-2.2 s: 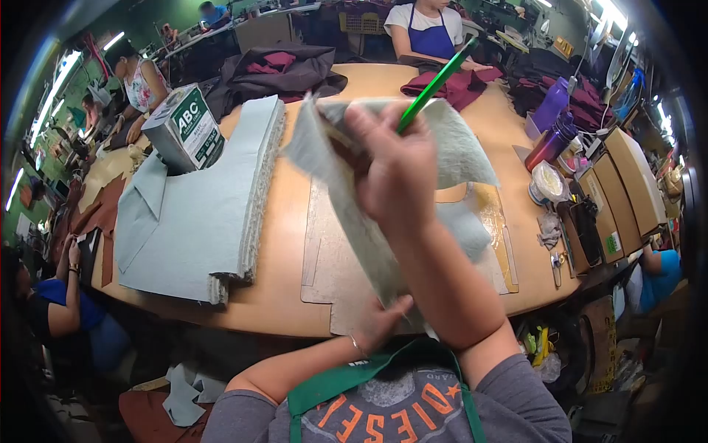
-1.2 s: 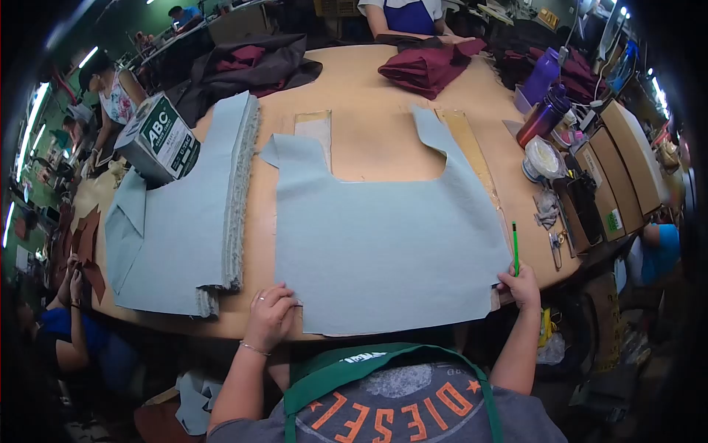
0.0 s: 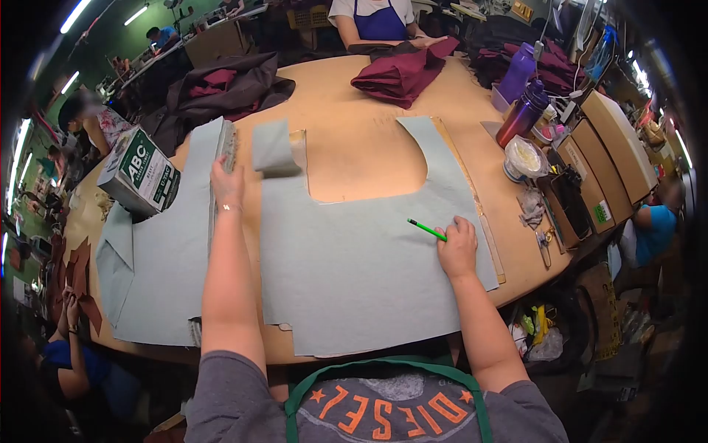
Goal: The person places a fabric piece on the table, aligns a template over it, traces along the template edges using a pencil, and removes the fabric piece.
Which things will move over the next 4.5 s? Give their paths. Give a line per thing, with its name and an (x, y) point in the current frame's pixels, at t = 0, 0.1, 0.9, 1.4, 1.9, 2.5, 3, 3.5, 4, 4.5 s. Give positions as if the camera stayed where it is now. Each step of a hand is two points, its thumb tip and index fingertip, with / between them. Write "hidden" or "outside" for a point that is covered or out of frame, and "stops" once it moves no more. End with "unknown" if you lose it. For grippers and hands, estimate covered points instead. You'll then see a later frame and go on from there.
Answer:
light blue fabric piece: (365, 266) (363, 267) (366, 267) (366, 269) (365, 271) (369, 265) (363, 264) (364, 264) (363, 255) (361, 244)
U-shaped cardboard template: (470, 188) (470, 188) (470, 188) (470, 188) (470, 188) (470, 188) (468, 200) (490, 215) (530, 214) (541, 175)
green pencil: (428, 230) (428, 230) (429, 231) (429, 231) (428, 231) (425, 223) (487, 219) (506, 211) (613, 222) (609, 251)
left hand: (240, 163)/(229, 155) (274, 197)/(257, 177) (309, 243)/(290, 224) (271, 188)/(259, 179) (271, 145)/(246, 126) (308, 192)/(296, 175) (310, 266)/(287, 239) (309, 269)/(283, 236) unknown
right hand: (438, 232)/(448, 232) (438, 231)/(448, 232) (439, 232)/(448, 233) (439, 232)/(448, 232) (439, 233)/(447, 233) (436, 227)/(444, 227) (492, 235)/(497, 232) (489, 228)/(486, 219) (590, 223)/(591, 213) (589, 230)/(593, 222)

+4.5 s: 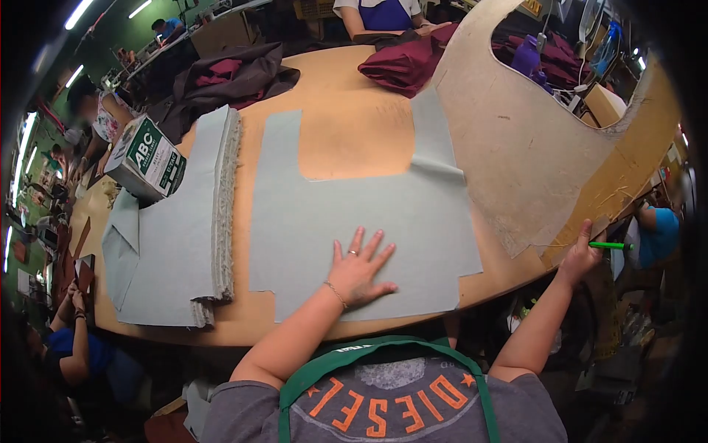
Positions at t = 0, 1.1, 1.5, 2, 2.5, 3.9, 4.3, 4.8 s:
light blue fabric piece: (360, 227) (368, 228) (368, 232) (360, 182) stops
U-shaped cardboard template: (537, 161) (560, 188) (572, 200) (536, 206) (371, 263) (374, 245) (348, 247) (342, 244)
green pencil: (608, 245) (629, 341) (632, 371) (628, 364) (511, 235) (471, 262) (485, 253) (483, 243)
left hand: (395, 287)/(390, 246) (412, 289)/(402, 245) (411, 300)/(402, 260) (397, 287)/(391, 258) (260, 243)/(256, 224) (327, 292)/(327, 277) (274, 303)/(261, 281) (269, 285)/(258, 266)
right hand: (588, 222)/(594, 214) (622, 315)/(629, 307) (630, 353)/(630, 335) (619, 355)/(621, 336) (491, 240)/(496, 233) (469, 273)/(480, 261) (484, 268)/(488, 251) (483, 258)/(488, 243)

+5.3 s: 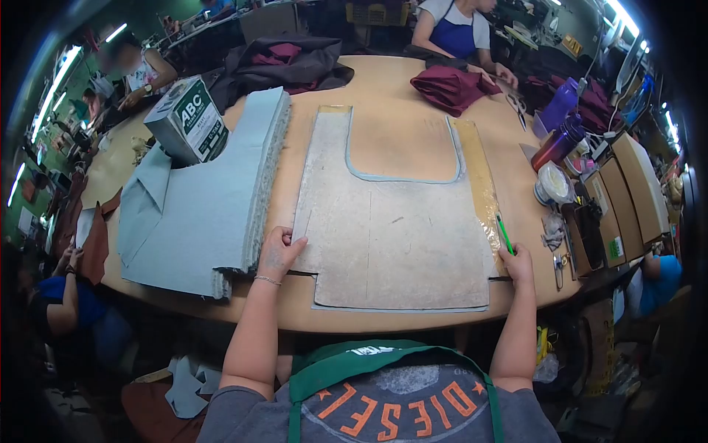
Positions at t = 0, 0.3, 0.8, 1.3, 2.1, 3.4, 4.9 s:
green pencil: (504, 235) (505, 237) (503, 239) (503, 240) (503, 240) (507, 239) (472, 242)
left hand: (304, 241)/(291, 235) (305, 247)/(293, 236) (305, 250)/(293, 234) (311, 251)/(291, 222) (315, 254)/(292, 225) (319, 255)/(297, 225) (306, 255)/(293, 218)
right hand: (499, 251)/(505, 251) (499, 253)/(506, 253) (499, 255)/(507, 256) (497, 256)/(504, 248) (497, 262)/(507, 252) (499, 257)/(506, 248) (456, 248)/(446, 250)

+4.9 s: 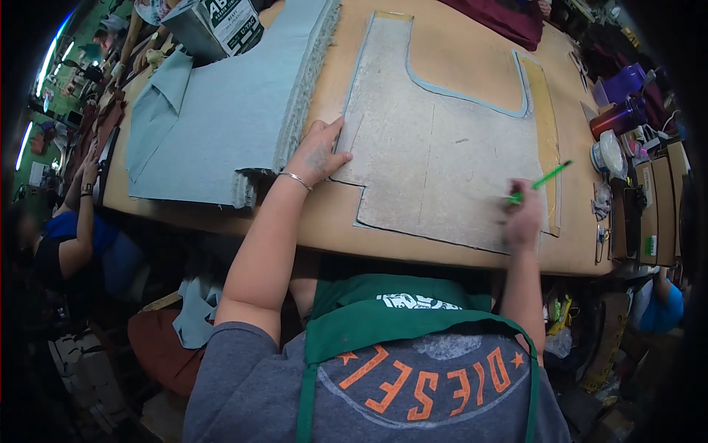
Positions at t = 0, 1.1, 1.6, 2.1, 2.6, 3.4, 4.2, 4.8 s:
green pencil: (540, 183) (386, 171) (405, 198) (399, 221) (501, 237) (405, 221) (565, 265) (569, 248)
left hand: (353, 162)/(340, 118) (369, 184)/(359, 128) (365, 184)/(358, 130) (368, 199)/(362, 145) unknown
right hand: (523, 184)/(511, 183) (357, 191)/(363, 188) (375, 203)/(375, 200) (367, 225)/(372, 220) (472, 238)/(475, 234) (371, 222)/(378, 220) (547, 259)/(548, 260) (557, 235)/(558, 237)

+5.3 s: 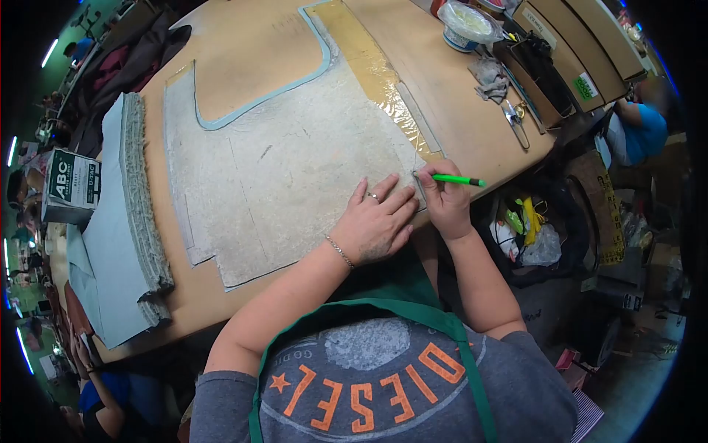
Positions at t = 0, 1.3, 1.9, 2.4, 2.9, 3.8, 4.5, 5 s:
green pencil: (451, 178) (452, 119) (398, 52) (390, 44) (383, 52) (378, 56) (395, 48) (165, 210)
left hand: (407, 230)/(414, 203) (257, 224)/(234, 196) (257, 225)/(236, 199) (314, 63)/(311, 49) (320, 55)/(316, 40) (276, 63)/(273, 53) (203, 263)/(191, 247) (239, 282)/(224, 259)
right hand: (422, 173)/(429, 171) (429, 125)/(425, 128) (389, 67)/(399, 69) (381, 61)/(393, 62) (381, 66)/(389, 62) (383, 68)/(382, 55) (392, 63)/(396, 57) (165, 230)/(168, 226)

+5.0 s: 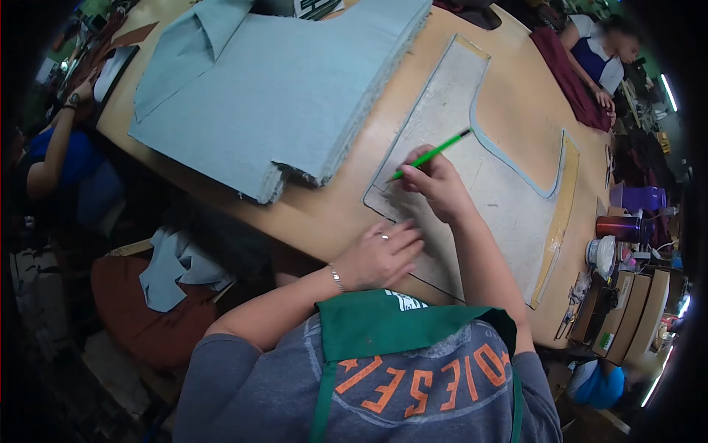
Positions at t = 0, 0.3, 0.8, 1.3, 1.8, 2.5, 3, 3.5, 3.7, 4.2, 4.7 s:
green pencil: (429, 155) (398, 155) (411, 132) (455, 48) (478, 23) (429, 144) (393, 152) (394, 145) (388, 151) (458, 65) (481, 25)
left hand: (409, 269)/(418, 243) (418, 273)/(423, 232) (422, 257)/(432, 210) (428, 253)/(435, 207) (428, 227)/(432, 204) (441, 239)/(442, 205) (458, 209)/(463, 173) (459, 214)/(463, 172) (457, 209)/(462, 172) (458, 222)/(462, 175) (457, 223)/(462, 175)
right hand: (406, 164)/(407, 163) (373, 179)/(378, 173) (387, 156)/(393, 152) (440, 59)/(442, 58) (465, 25)/(467, 24) (407, 152)/(412, 150) (372, 172)/(381, 168) (378, 163)/(385, 156) (372, 174)/(377, 164) (439, 72)/(445, 70) (467, 26)/(472, 26)

